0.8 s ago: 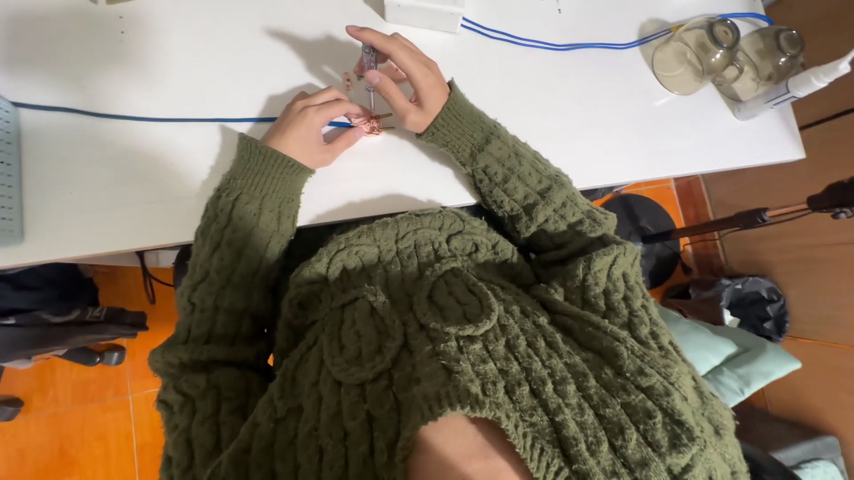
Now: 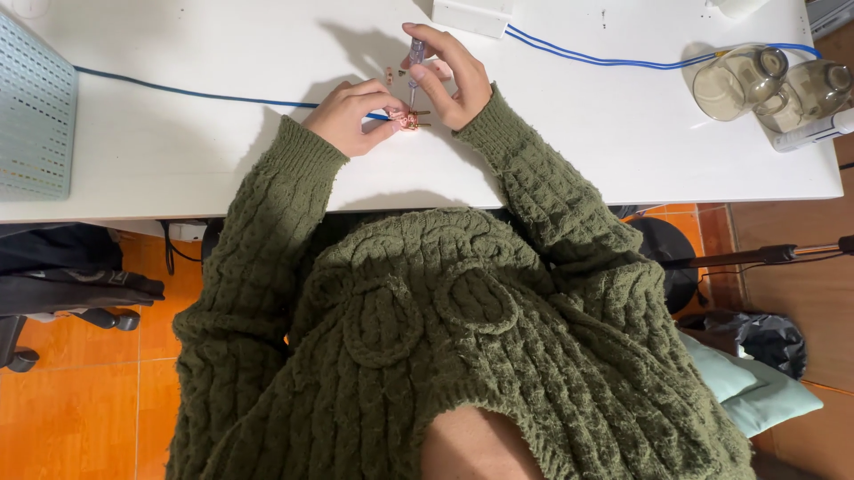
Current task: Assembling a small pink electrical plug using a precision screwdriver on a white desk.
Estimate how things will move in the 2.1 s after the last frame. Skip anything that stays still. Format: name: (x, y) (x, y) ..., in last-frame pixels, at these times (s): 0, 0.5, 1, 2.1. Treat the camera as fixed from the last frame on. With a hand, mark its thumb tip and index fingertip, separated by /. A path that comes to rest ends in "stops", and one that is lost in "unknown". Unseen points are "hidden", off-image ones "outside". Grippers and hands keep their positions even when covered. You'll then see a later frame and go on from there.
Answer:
clear-handled precision screwdriver: (416, 61) (451, 33) hidden (464, 52)
right hand: (415, 66)/(407, 30) (454, 33)/outside (487, 29)/(487, 38) (411, 119)/(415, 114)

